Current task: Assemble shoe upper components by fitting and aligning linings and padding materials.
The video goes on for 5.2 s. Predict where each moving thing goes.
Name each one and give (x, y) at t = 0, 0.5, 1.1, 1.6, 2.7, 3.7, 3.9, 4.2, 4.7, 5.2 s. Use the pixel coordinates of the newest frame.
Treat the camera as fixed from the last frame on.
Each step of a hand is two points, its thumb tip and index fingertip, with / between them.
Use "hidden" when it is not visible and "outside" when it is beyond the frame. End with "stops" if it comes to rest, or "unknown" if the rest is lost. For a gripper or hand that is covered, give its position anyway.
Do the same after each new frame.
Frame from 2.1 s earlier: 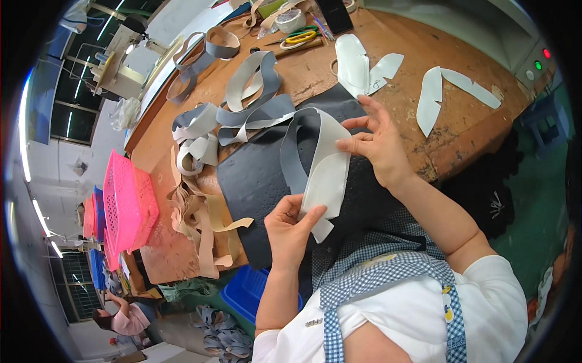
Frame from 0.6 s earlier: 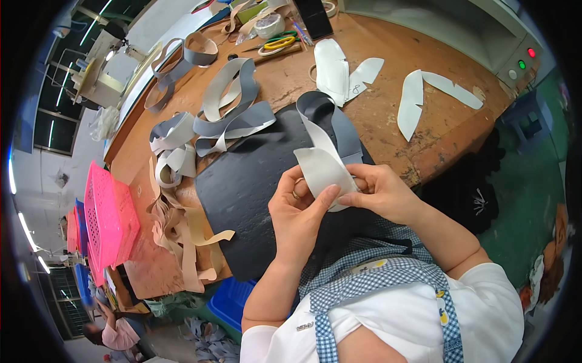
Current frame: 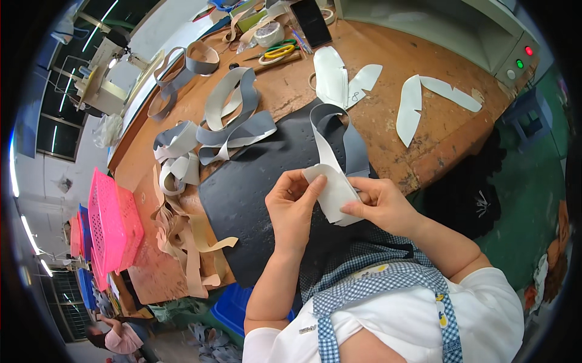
gray and white shoe upper loop: (338, 168) (338, 176) (318, 178) (308, 167) (306, 163) (295, 176) (299, 176) (301, 177) (301, 192) (329, 188)
left hand: (320, 178)/(315, 175) (330, 188)/(330, 172) (302, 173)/(313, 169) (318, 186)/(323, 174) (319, 189)/(319, 179) (309, 192)/(306, 185) (310, 193)/(309, 186) (315, 195)/(314, 189) (267, 183)/(277, 183) (274, 193)/(275, 176)
right hand: (344, 210)/(334, 190) (353, 212)/(340, 189) (339, 179)/(353, 188) (326, 159)/(341, 177) (325, 151)/(335, 178) (314, 189)/(333, 193) (320, 188)/(334, 192) (319, 188)/(331, 188) (323, 200)/(331, 202) (404, 100)/(412, 101)

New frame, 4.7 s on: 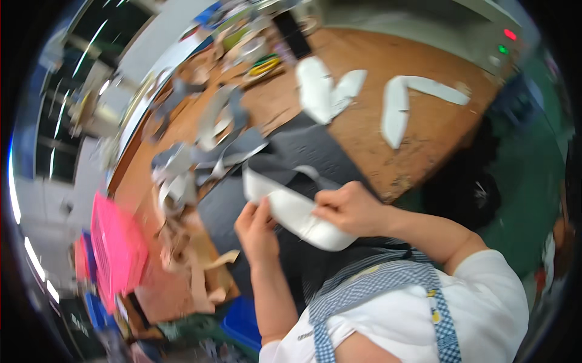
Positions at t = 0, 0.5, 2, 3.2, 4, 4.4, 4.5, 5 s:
gray and white shoe upper loop: (293, 204) (315, 200) (299, 220) (288, 217) (270, 198) (314, 170) (307, 179) (307, 179)
white V-shaped notched padding pieces: (409, 95) (415, 91) (436, 36) (404, 43) stops
tan lining strip: (216, 262) (216, 262) (216, 262) (216, 262) (216, 262) (216, 262) (214, 259) (245, 257)
left hand: (260, 199)/(270, 198) (267, 208)/(266, 191) (277, 217)/(267, 206) (237, 239)/(230, 226) (250, 247)/(221, 235) (209, 235)/(193, 233) (198, 233)/(191, 229) (270, 282)/(260, 271)
right hand: (313, 211)/(322, 211) (387, 103)/(394, 103) (438, 25)/(444, 26) (326, 165)/(305, 152) (292, 138)/(276, 131) (304, 111)/(301, 113) (302, 109)/(300, 102) (240, 234)/(240, 250)

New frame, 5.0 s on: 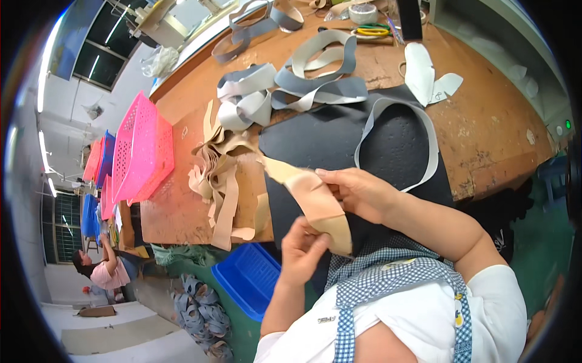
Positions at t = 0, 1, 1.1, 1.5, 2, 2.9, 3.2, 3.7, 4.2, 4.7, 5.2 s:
tan lining strip: (314, 198) (338, 230) (338, 229) (347, 230) (338, 234) (329, 218) (326, 202) (327, 209) (333, 211) (330, 197) (322, 212)
left hand: (325, 235)/(320, 220) (277, 172)/(263, 185) (275, 171)/(262, 182) (229, 170)/(223, 174) (290, 212)/(288, 222) (318, 191)/(319, 197) (325, 196)/(321, 190) (305, 194)/(303, 191) (328, 197)/(323, 191) (325, 193)/(323, 188) (321, 194)/(320, 192)
right hand: (322, 170)/(308, 189) (377, 239)/(381, 255) (376, 241)/(377, 256) (389, 237)/(389, 250) (383, 240)/(383, 251) (334, 194)/(331, 205) (334, 185)/(334, 189) (341, 182)/(342, 187) (335, 188)/(337, 186) (340, 174)/(335, 182) (333, 193)/(333, 195)

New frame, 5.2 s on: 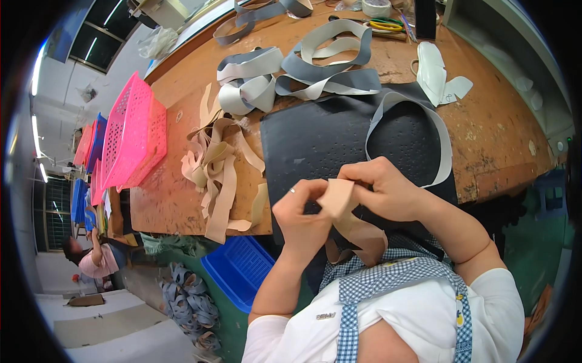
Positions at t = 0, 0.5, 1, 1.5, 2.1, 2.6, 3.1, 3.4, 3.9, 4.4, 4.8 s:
gray and white shoe upper loop: (408, 141) (408, 141) (408, 141) (408, 141) (408, 141) (408, 141) (408, 141) (403, 145) (368, 124) (370, 163) (370, 162)
tan lining strip: (346, 211) (347, 203) (302, 189) (322, 189) (469, 187) (477, 195) (497, 269) (436, 227) (354, 142) (347, 159) (350, 156)
left hand: (329, 187)/(328, 186) (324, 175)/(330, 179) (233, 123)/(248, 121) (277, 91)/(289, 86) (435, 231)/(432, 215) (458, 214)/(454, 222) (384, 185)/(397, 171) (374, 174)/(378, 158) (345, 182)/(350, 169) (351, 198)/(347, 186) (352, 192)/(349, 172)
right hand: (344, 187)/(342, 190) (339, 186)/(332, 191) (347, 227)/(342, 232) (346, 255)/(346, 268) (458, 218)/(469, 185) (460, 225)/(465, 203) (484, 293)/(485, 273) (445, 237)/(432, 222) (360, 147)/(344, 137) (373, 183)/(358, 166) (373, 184)/(358, 171)

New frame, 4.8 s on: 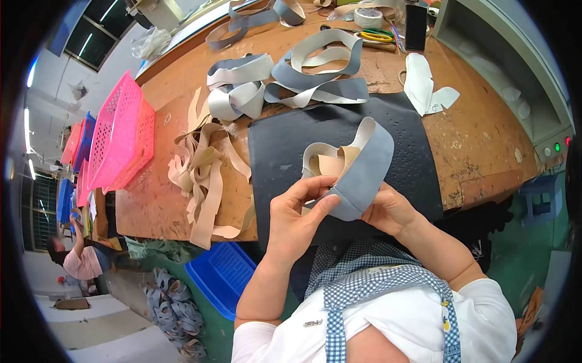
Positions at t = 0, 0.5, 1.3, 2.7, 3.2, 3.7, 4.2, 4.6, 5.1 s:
gray and white shoe upper loop: (355, 170) (353, 169) (354, 165) (334, 174) (335, 177) (332, 180) (329, 177) (284, 142) (318, 158)
tan lining strip: (335, 163) (334, 163) (330, 165) (306, 182) (312, 180) (310, 182) (309, 180) (325, 137) (340, 150)
left hand: (337, 199)/(334, 179) (335, 198)/(333, 180) (325, 198)/(321, 194) (327, 205)/(327, 194) (331, 204)/(328, 194) (337, 202)/(335, 198) (333, 199)/(329, 196) (308, 202)/(307, 193) (301, 202)/(293, 191)
right hand: (358, 191)/(343, 178) (356, 191)/(341, 178) (364, 195)/(362, 154) (357, 167)/(351, 153) (341, 185)/(337, 166) (345, 175)/(339, 160) (338, 163)/(337, 148) (351, 104)/(349, 87) (339, 209)/(340, 189)

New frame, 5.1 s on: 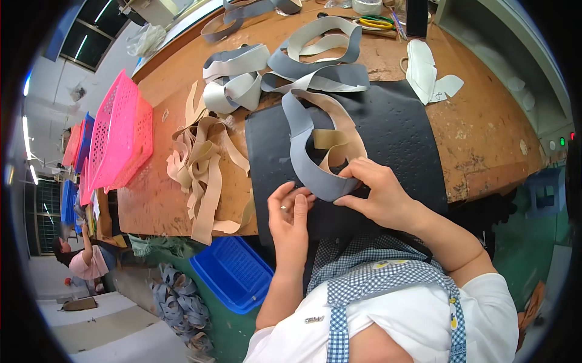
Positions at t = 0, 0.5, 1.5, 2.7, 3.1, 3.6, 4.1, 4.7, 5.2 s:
gray and white shoe upper loop: (318, 150) (317, 163) (314, 175) (316, 171) (317, 170) (315, 174) (322, 178) (324, 181) (330, 181)
tan lining strip: (341, 141) (334, 146) (334, 157) (336, 149) (338, 150) (337, 148) (340, 152) (338, 150) (335, 144)
left hand: (301, 195)/(294, 183) (293, 181)/(312, 169) (319, 222)/(315, 197) (325, 200)/(319, 190) (313, 194)/(309, 184) (308, 190)/(304, 178) (305, 186)/(304, 178) (303, 184)/(303, 185) (314, 187)/(312, 188)
right hand: (341, 202)/(342, 181) (350, 217)/(350, 191) (342, 225)/(349, 215) (345, 201)/(347, 194) (346, 207)/(346, 202) (340, 202)/(342, 199) (343, 206)/(344, 203) (334, 203)/(335, 197) (327, 186)/(331, 185)

